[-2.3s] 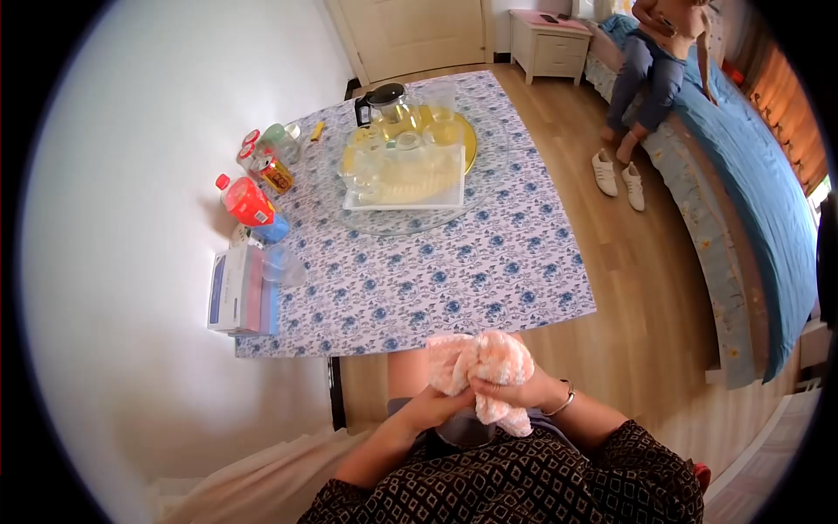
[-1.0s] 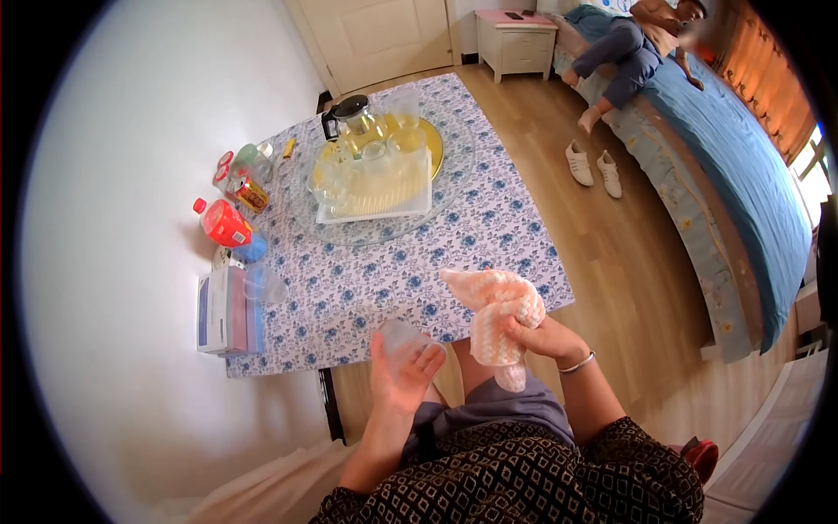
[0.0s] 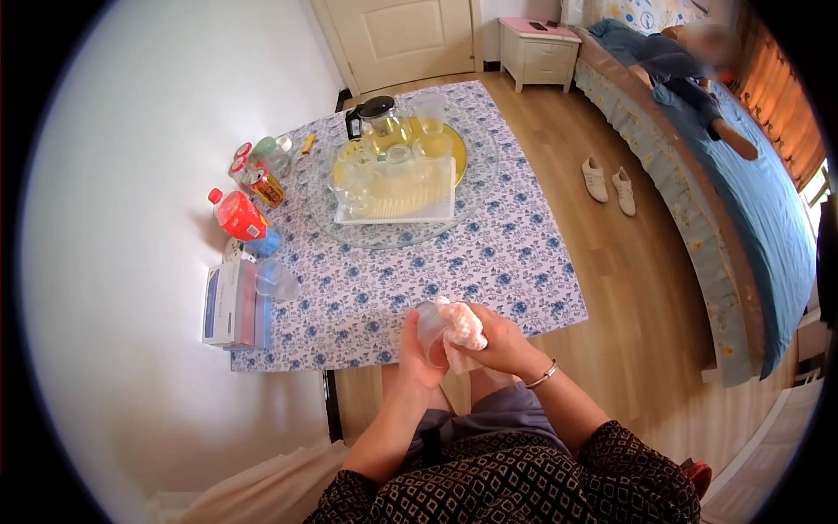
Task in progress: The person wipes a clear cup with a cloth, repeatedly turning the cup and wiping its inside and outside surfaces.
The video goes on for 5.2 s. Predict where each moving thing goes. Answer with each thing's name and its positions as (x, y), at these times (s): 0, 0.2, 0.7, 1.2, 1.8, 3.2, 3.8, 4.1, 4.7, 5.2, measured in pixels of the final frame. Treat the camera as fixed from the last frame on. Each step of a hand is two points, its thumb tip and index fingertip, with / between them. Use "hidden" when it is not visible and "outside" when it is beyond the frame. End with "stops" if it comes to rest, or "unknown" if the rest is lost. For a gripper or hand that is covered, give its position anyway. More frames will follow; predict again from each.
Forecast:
clear ribbed cup: (436, 333) (447, 326) (411, 292) (385, 273) stops
pink and white striped cloth: (462, 330) (459, 313) (409, 268) (416, 266) (468, 302) (479, 316) (484, 311) (503, 319) (497, 373) (501, 340)
left hand: (409, 311)/(443, 305) (416, 309)/(457, 307) (394, 302)/(434, 300) (370, 296)/(404, 296) (458, 317)/(451, 296) (461, 323)/(455, 317) (488, 340)/(481, 302) (507, 366)/(504, 321) (493, 364)/(493, 349) (438, 328)/(440, 325)
right hand: (454, 348)/(456, 309) (457, 325)/(462, 297) (422, 278)/(424, 264) (406, 259)/(425, 234) (474, 289)/(462, 285) (487, 322)/(485, 288) (487, 315)/(479, 296) (517, 303)/(501, 290) (511, 375)/(504, 366) (526, 323)/(511, 323)

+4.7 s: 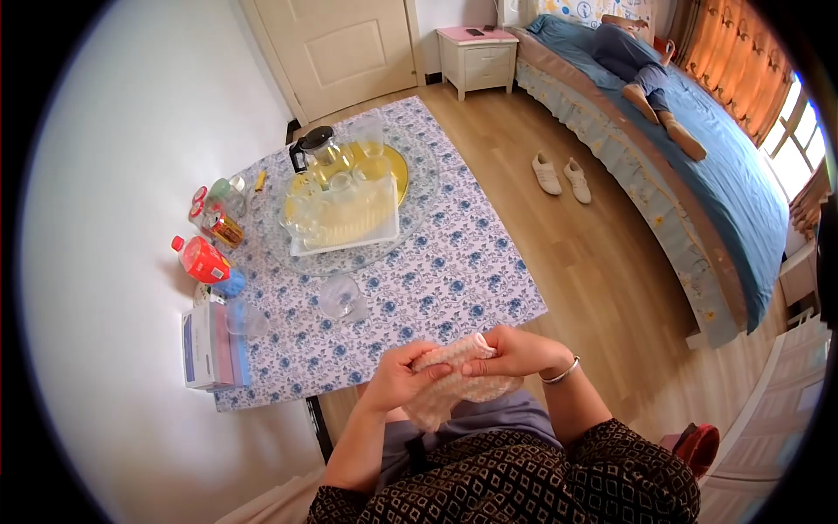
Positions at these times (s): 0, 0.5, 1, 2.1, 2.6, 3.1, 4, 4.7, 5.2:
clear ribbed cup: (343, 299) (343, 299) (343, 299) (363, 337) (409, 390) (420, 400) (426, 394) (427, 402) (434, 409)
pink and white striped cloth: (453, 377) (454, 345) (458, 320) (355, 304) (404, 367) (429, 382) (435, 378) (438, 388) (446, 396)
left hand: (448, 369)/(446, 355) (396, 342)/(398, 340) (362, 337)/(340, 330) (387, 336)/(364, 311) (425, 408)/(406, 358) (424, 409)/(421, 371) (432, 411)/(420, 368) (436, 437)/(432, 365) (448, 426)/(427, 380)
right hand: (465, 376)/(460, 369) (472, 326)/(459, 328) (476, 305)/(463, 304) (364, 331)/(365, 325) (409, 376)/(409, 356) (423, 393)/(428, 380) (440, 383)/(428, 362) (441, 393)/(438, 378) (435, 400)/(430, 384)

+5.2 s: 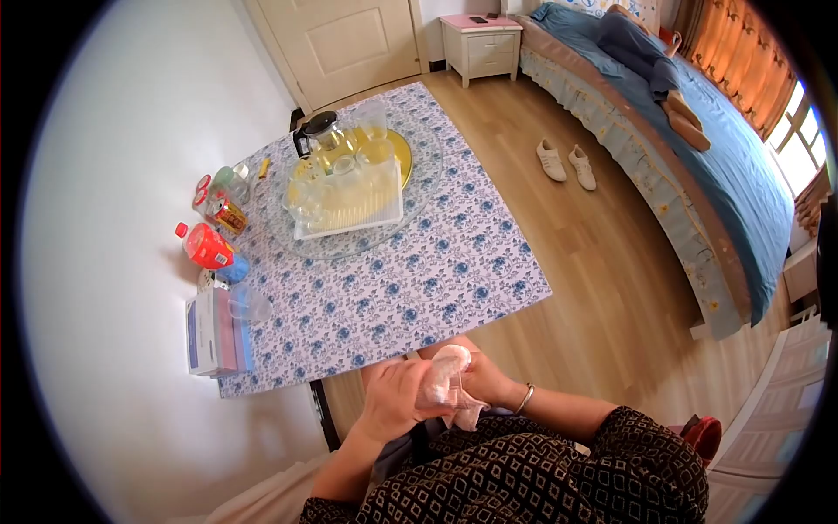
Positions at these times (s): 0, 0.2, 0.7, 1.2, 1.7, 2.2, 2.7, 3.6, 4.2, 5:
clear ribbed cup: (437, 390) (435, 404) (433, 394) (425, 396) (421, 393) (434, 383) (427, 388) (411, 377) (416, 365) (405, 368)
pink and white striped cloth: (449, 377) (445, 389) (443, 383) (428, 376) (436, 380) (443, 371) (438, 373) (467, 354) (428, 388) (422, 382)
left hand: (451, 408)/(430, 360) (435, 431)/(428, 370) (440, 412)/(419, 371) (428, 423)/(422, 369) (421, 403)/(403, 356) (425, 394)/(409, 356) (431, 413)/(418, 363) (419, 412)/(400, 357) (421, 386)/(400, 345) (388, 352)/(412, 343)
right hand: (438, 382)/(434, 366) (443, 393)/(437, 380) (434, 384)/(427, 370) (429, 381)/(419, 364) (427, 375)/(422, 365) (431, 379)/(426, 362) (429, 370)/(421, 361) (478, 365)/(457, 340) (432, 404)/(413, 369) (425, 387)/(413, 360)

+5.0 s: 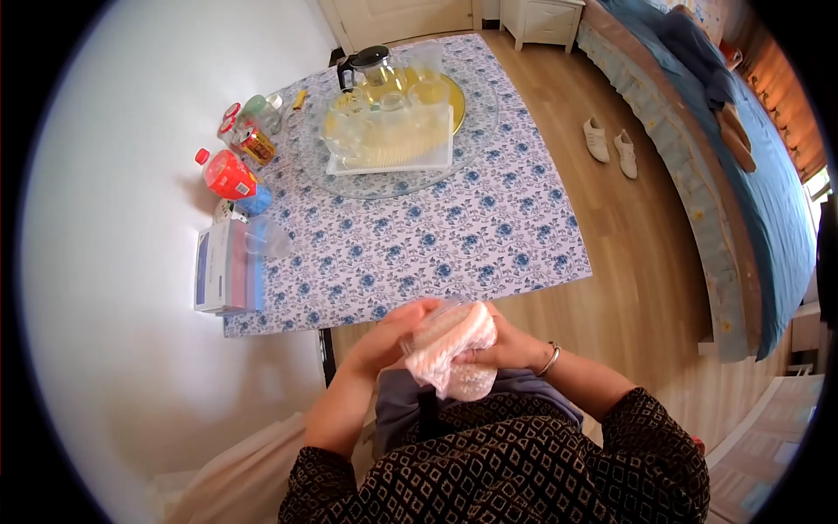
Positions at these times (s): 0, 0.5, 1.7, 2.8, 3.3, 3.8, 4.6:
clear ribbed cup: (436, 330) (424, 340) (433, 327) (429, 323) (397, 317) (418, 316) (439, 334)
pink and white striped cloth: (454, 350) (435, 370) (448, 363) (454, 359) (482, 325) (449, 332) (460, 342)
left hand: (422, 311)/(446, 304) (378, 300)/(403, 309) (430, 316)/(431, 301) (422, 312)/(426, 304) (371, 301)/(395, 295) (416, 314)/(430, 302) (421, 312)/(422, 300)
right hand: (459, 356)/(447, 324) (423, 389)/(401, 358) (433, 356)/(434, 339) (439, 370)/(422, 339) (467, 335)/(467, 276) (440, 337)/(435, 297) (460, 334)/(451, 301)

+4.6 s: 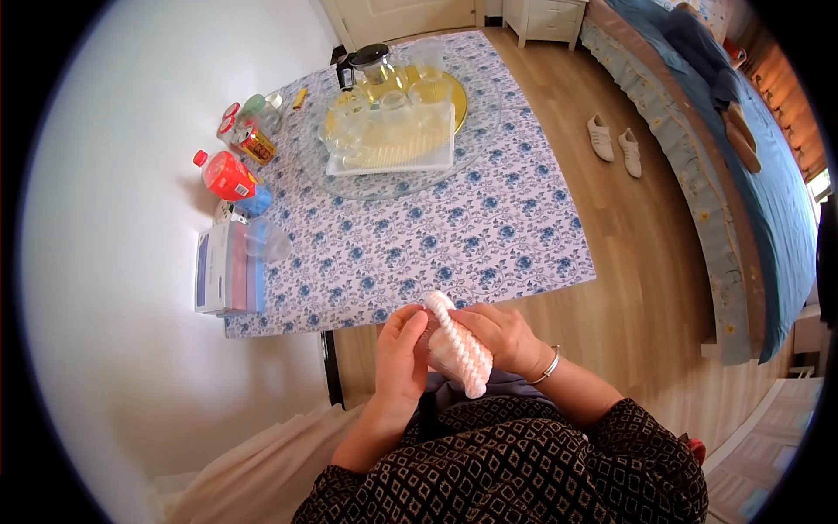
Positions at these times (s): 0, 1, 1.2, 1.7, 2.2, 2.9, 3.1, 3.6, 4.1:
clear ribbed cup: (439, 341) (462, 358) (461, 365) (458, 359) (450, 344) (451, 348) (451, 353) (448, 351) (450, 362)
pink and white striped cloth: (460, 350) (484, 358) (485, 368) (481, 360) (474, 355) (478, 353) (475, 358) (470, 358) (482, 362)
left hand: (420, 318)/(421, 305) (431, 334)/(441, 326) (438, 346)/(447, 331) (430, 330)/(438, 325) (442, 326)/(441, 319) (428, 320)/(441, 319) (428, 322)/(445, 324) (438, 322)/(443, 327) (433, 345)/(435, 328)
right hand: (459, 341)/(450, 308) (458, 359)/(453, 327) (456, 367)/(444, 344) (459, 364)/(453, 333) (467, 345)/(461, 322) (480, 319)/(464, 309) (464, 355)/(452, 328) (461, 353)/(458, 326) (460, 354)/(450, 337)

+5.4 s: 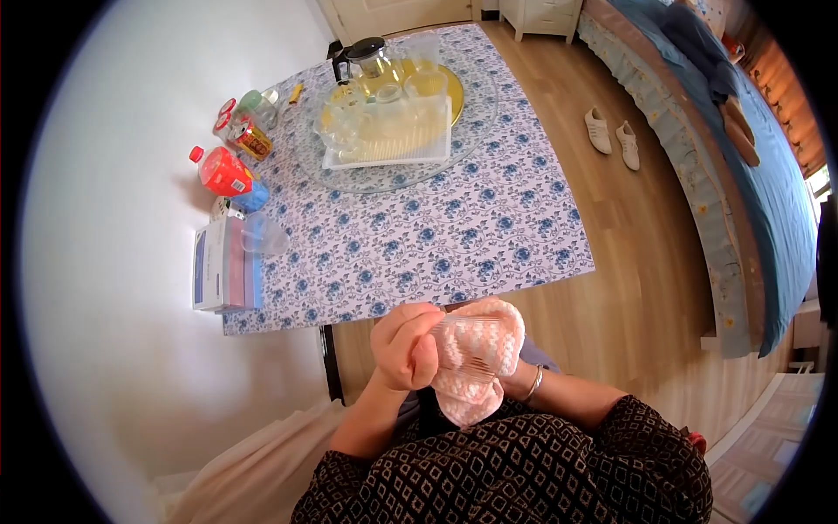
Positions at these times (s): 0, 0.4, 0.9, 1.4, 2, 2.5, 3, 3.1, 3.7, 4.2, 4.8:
clear ribbed cup: (457, 351) (451, 337) (451, 334) (456, 344) (450, 345) (438, 325) (437, 320) (432, 318) (430, 309) (433, 296) (442, 314)
pink and white striped cloth: (478, 356) (474, 343) (477, 338) (482, 353) (477, 362) (474, 341) (470, 336) (469, 339) (467, 334) (468, 330) (501, 326)
left hand: (429, 327)/(437, 315) (438, 305)/(447, 317) (428, 308)/(435, 305) (432, 329)/(434, 308) (430, 331)/(429, 306) (432, 311)/(421, 290) (432, 314)/(437, 291) (432, 309)/(431, 293) (441, 325)/(447, 299) (451, 316)/(449, 294) (457, 332)/(433, 298)
right hand: (456, 343)/(449, 321) (460, 338)/(457, 314) (466, 330)/(457, 307) (460, 337)/(454, 319) (450, 347)/(439, 332) (461, 331)/(461, 306) (463, 326)/(465, 302) (459, 335)/(464, 305) (460, 323)/(467, 306) (455, 329)/(470, 307) (474, 331)/(463, 301)

